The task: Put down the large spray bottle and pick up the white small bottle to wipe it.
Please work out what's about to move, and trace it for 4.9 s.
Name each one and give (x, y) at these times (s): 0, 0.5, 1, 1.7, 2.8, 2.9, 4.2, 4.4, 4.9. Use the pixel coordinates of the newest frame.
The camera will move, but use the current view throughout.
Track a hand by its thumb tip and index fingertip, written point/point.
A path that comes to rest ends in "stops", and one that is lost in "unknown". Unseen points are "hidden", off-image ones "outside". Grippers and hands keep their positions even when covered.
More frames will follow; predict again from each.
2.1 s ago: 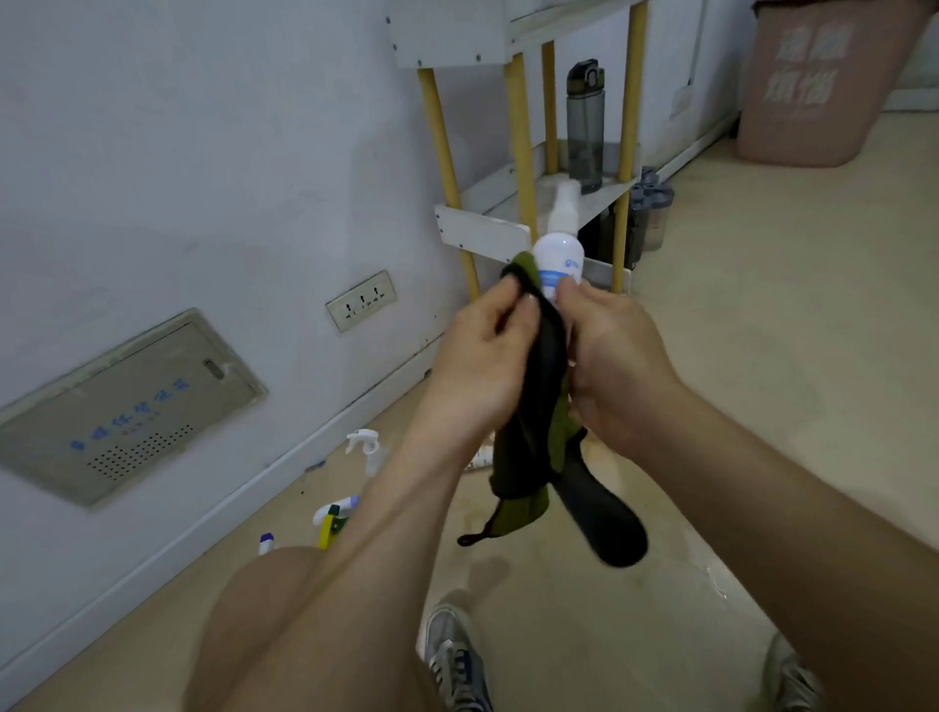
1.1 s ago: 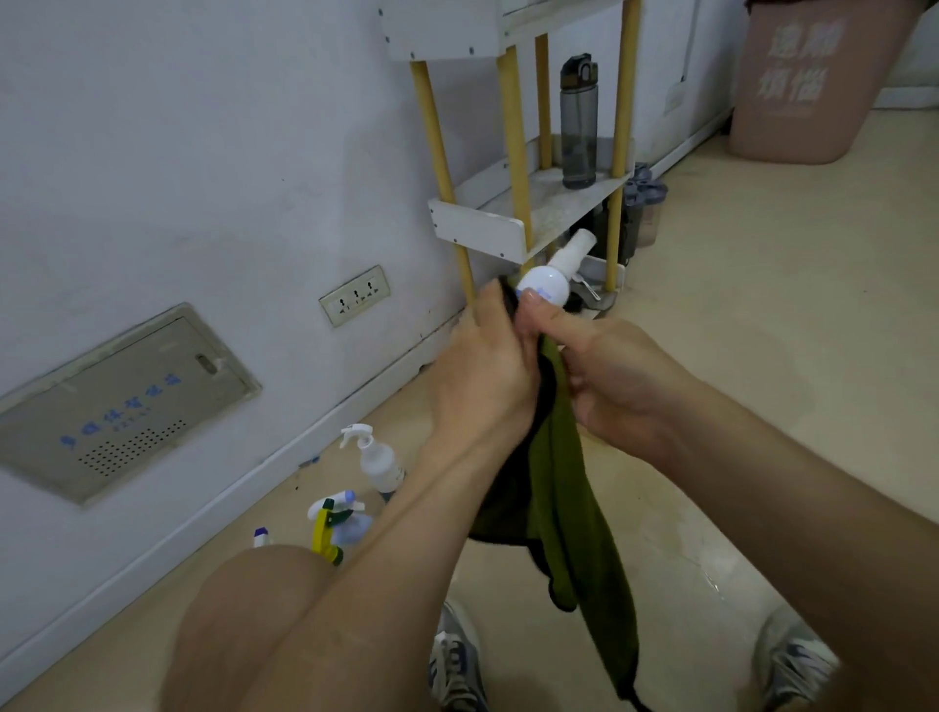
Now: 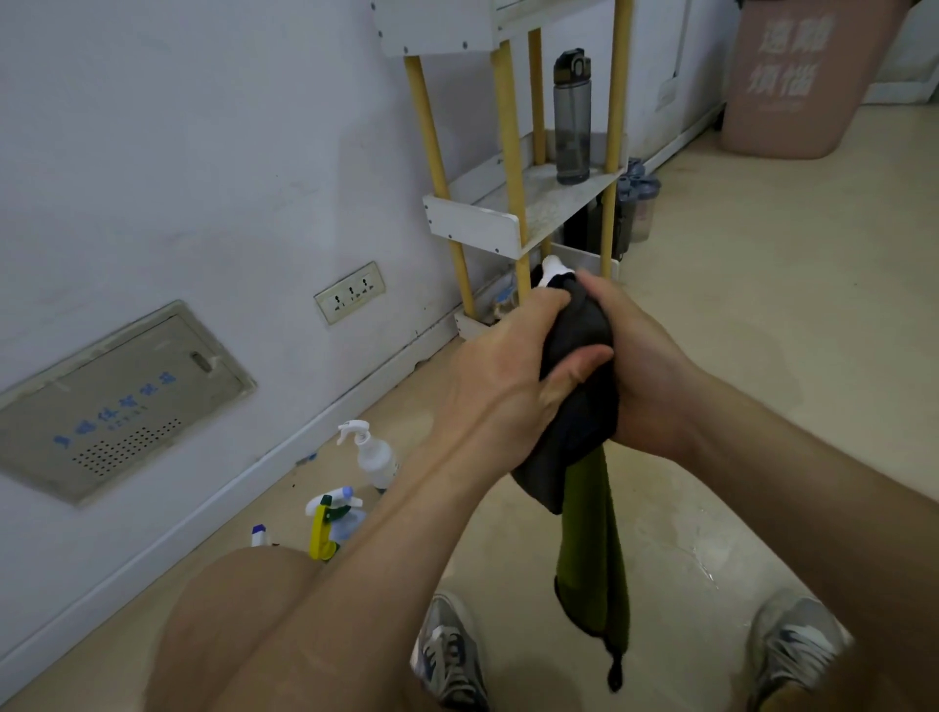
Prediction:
small white spray bottle: (558, 282) (551, 244) (496, 311) (500, 306) (503, 303) (512, 305) (598, 320) (546, 285) (552, 275)
green and black cloth: (578, 433) (553, 424) (580, 442) (566, 436) (544, 459) (537, 465) (586, 462) (562, 465) (587, 443)
left hand: (603, 337)/(574, 308) (527, 290)/(546, 284) (511, 283)/(499, 288) (507, 270)/(508, 294) (498, 245)/(505, 280) (502, 249)/(508, 281) (595, 324)/(597, 272) (552, 282)/(551, 246) (581, 295)/(537, 241)
right hand: (568, 272)/(514, 318) (545, 271)/(526, 286) (504, 365)/(512, 300) (535, 281)/(512, 284) (544, 308)/(502, 321) (552, 303)/(514, 312) (622, 239)/(584, 268) (551, 277)/(523, 301) (568, 257)/(533, 286)

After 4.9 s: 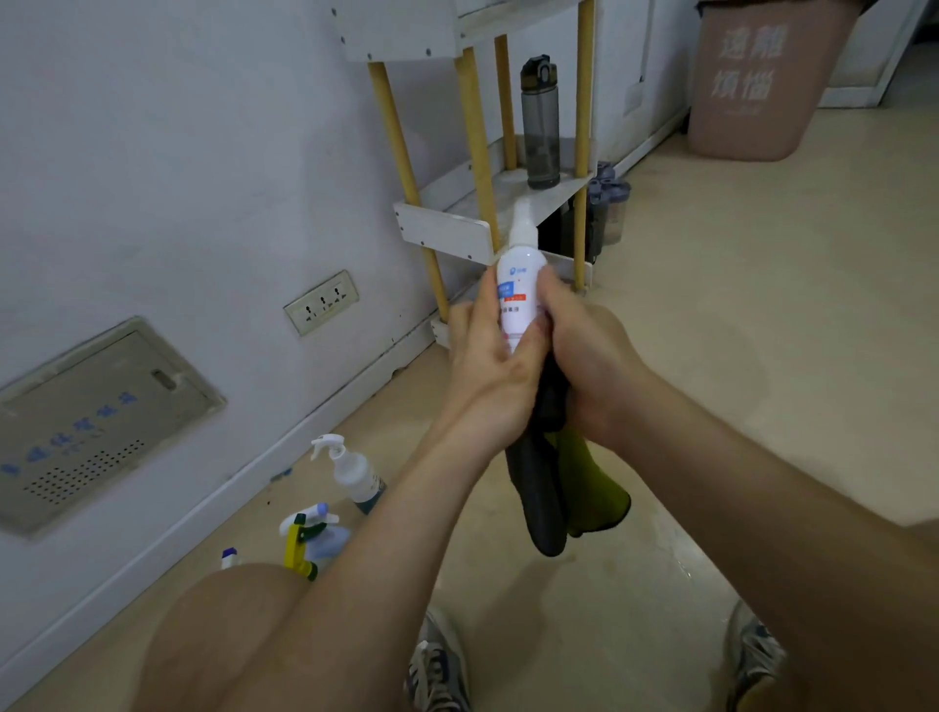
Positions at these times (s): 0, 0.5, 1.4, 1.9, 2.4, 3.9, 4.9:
small white spray bottle: (518, 286) (505, 362) (519, 337) (516, 345) (507, 342) (502, 329) (487, 339)
green and black cloth: (558, 455) (556, 489) (545, 464) (554, 452) (544, 468) (510, 439) (515, 418)
left hand: (546, 306)/(502, 251) (496, 282)/(500, 296) (542, 318)/(535, 269) (547, 316)/(522, 279) (518, 303)/(524, 295) (514, 328)/(509, 284) (492, 331)/(496, 362)
right hand: (532, 268)/(500, 297) (493, 290)/(479, 369) (533, 301)/(510, 320) (535, 286)/(502, 303) (526, 283)/(507, 278) (511, 306)/(491, 320) (496, 306)/(479, 292)

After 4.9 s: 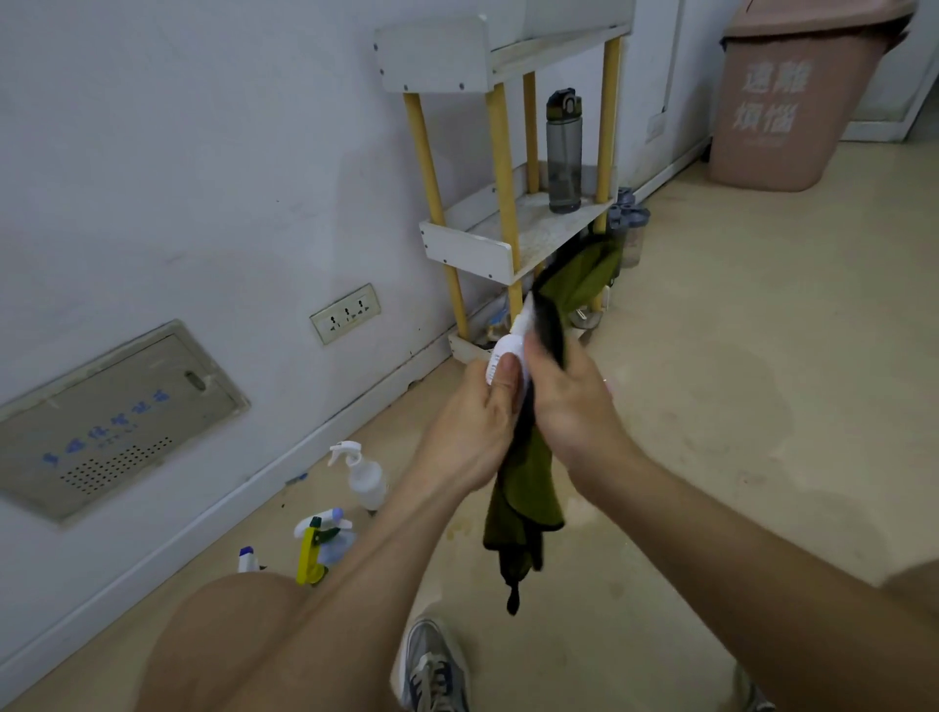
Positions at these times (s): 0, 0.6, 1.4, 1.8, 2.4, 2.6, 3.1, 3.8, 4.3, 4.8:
small white spray bottle: (508, 357) (481, 336) (482, 344) (489, 350) (492, 367) (503, 313) (532, 399) (455, 346) (388, 404) (397, 419)
green and black cloth: (531, 433) (519, 446) (537, 424) (495, 456) (509, 428) (500, 469) (536, 460) (511, 398) (407, 445) (405, 482)
left hand: (512, 350)/(514, 379) (486, 328)/(481, 365) (517, 347)/(478, 324) (508, 347)/(494, 313) (452, 321)/(459, 326) (472, 339)/(480, 336) (469, 341)/(469, 318) (423, 346)/(429, 335) (363, 402)/(379, 413) (379, 452)/(395, 455)
right hand: (517, 326)/(502, 312) (506, 359)/(500, 373) (532, 337)/(527, 342) (501, 321)/(484, 329) (519, 308)/(500, 309) (496, 334)/(466, 337) (519, 377)/(492, 346) (537, 309)/(527, 315) (406, 369)/(418, 346) (393, 461)/(382, 438)

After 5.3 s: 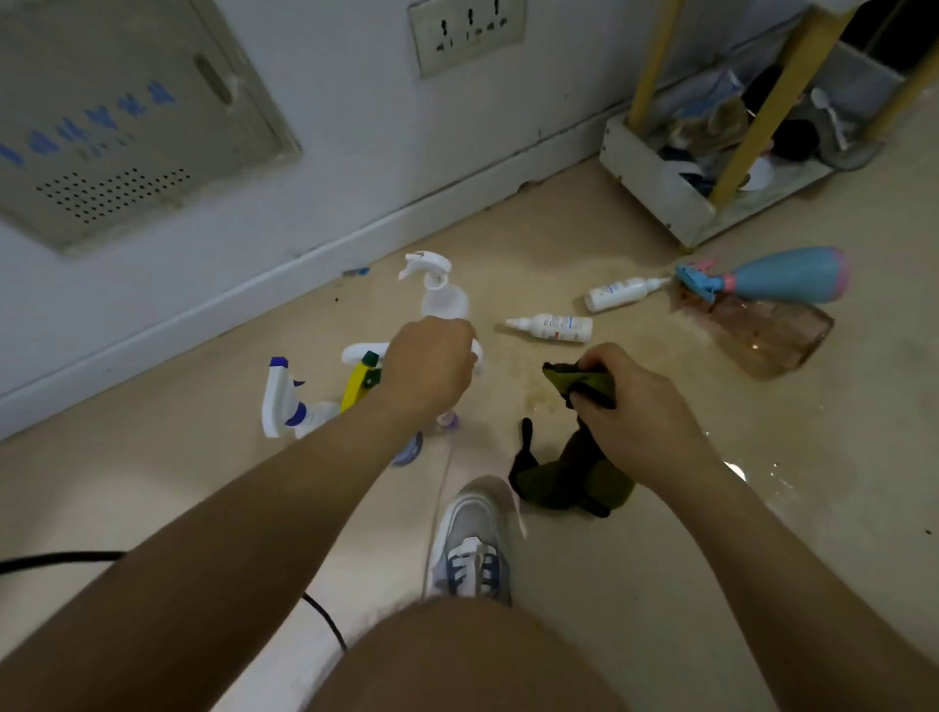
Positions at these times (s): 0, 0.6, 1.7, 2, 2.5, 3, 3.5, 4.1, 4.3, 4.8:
small white spray bottle: (472, 357) (466, 396) (453, 378) stops
small white spray bottle: (553, 327) (553, 327) (586, 334) (643, 355) hidden hidden hidden hidden hidden hidden
green and black cloth: (575, 448) (603, 443) (651, 423) (658, 419) (876, 383) hidden hidden outside outside (933, 547)
left hand: (460, 345)/(461, 351) (443, 383)/(447, 371) (559, 352)/(544, 330) (621, 360)/(605, 374) outside unknown
right hand: (572, 390)/(574, 364) (641, 378)/(622, 364) (751, 374)/(724, 366) (731, 359)/(701, 352) outside unknown

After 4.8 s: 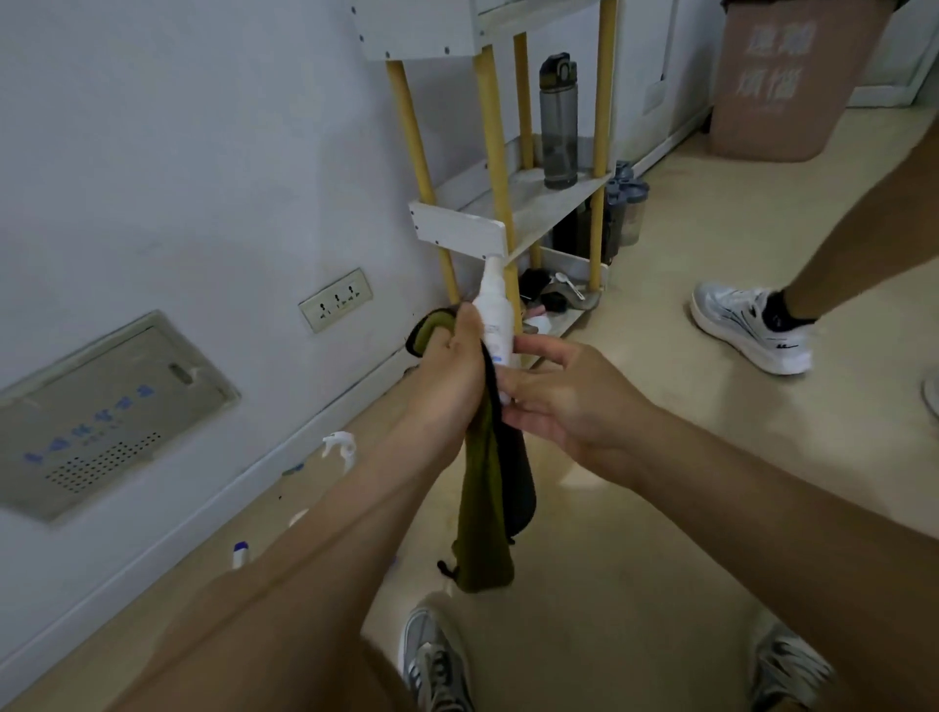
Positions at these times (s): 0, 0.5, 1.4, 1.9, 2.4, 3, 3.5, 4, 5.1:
small white spray bottle: (494, 326) (525, 359) (480, 372) (479, 363) (525, 361) (468, 394) (417, 390) (505, 429) (534, 403)
green and black cloth: (487, 455) (528, 480) (492, 450) (503, 465) (531, 489) (561, 503) (599, 528) (547, 532) (542, 515)
left hand: (463, 294)/(482, 323) (495, 372)/(492, 384) (444, 292)/(464, 314) (477, 338)/(498, 352) (528, 400)/(533, 388) (462, 376)/(454, 376) (391, 347)/(370, 351) (489, 377)/(485, 382) (528, 441)/(527, 402)
right hand: (487, 381)/(492, 343) (508, 397)/(502, 372) (451, 402)/(461, 333) (471, 400)/(475, 368) (513, 365)/(508, 404) (502, 415)/(506, 447) (559, 435)/(552, 437) (526, 391)/(510, 419) (561, 388)/(520, 407)

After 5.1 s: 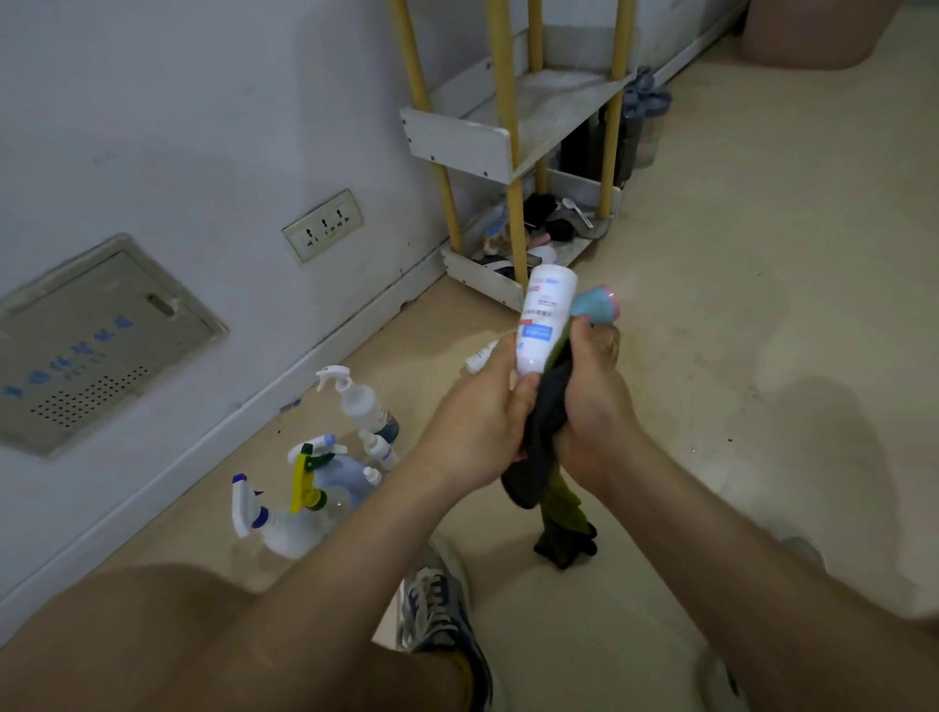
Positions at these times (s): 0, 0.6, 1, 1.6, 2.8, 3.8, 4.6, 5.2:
small white spray bottle: (540, 330) (539, 385) (487, 317) (474, 287) (534, 324) (550, 337) (545, 328) (491, 350)
green and black cloth: (546, 448) (616, 462) (609, 423) (544, 428) (534, 484) (553, 463) (555, 476) (577, 486)
left hand: (533, 370)/(533, 329) (529, 392)/(527, 333) (489, 324)/(486, 379) (501, 305)/(499, 325) (546, 338)/(516, 387) (555, 354)/(539, 340) (547, 372)/(526, 307) (470, 282)/(467, 321)
right hand: (571, 313)/(524, 336) (518, 335)/(517, 374) (596, 272)/(565, 304) (517, 378)/(544, 377) (545, 310)/(500, 339) (590, 288)/(540, 314) (526, 313)/(513, 328) (481, 390)/(496, 351)

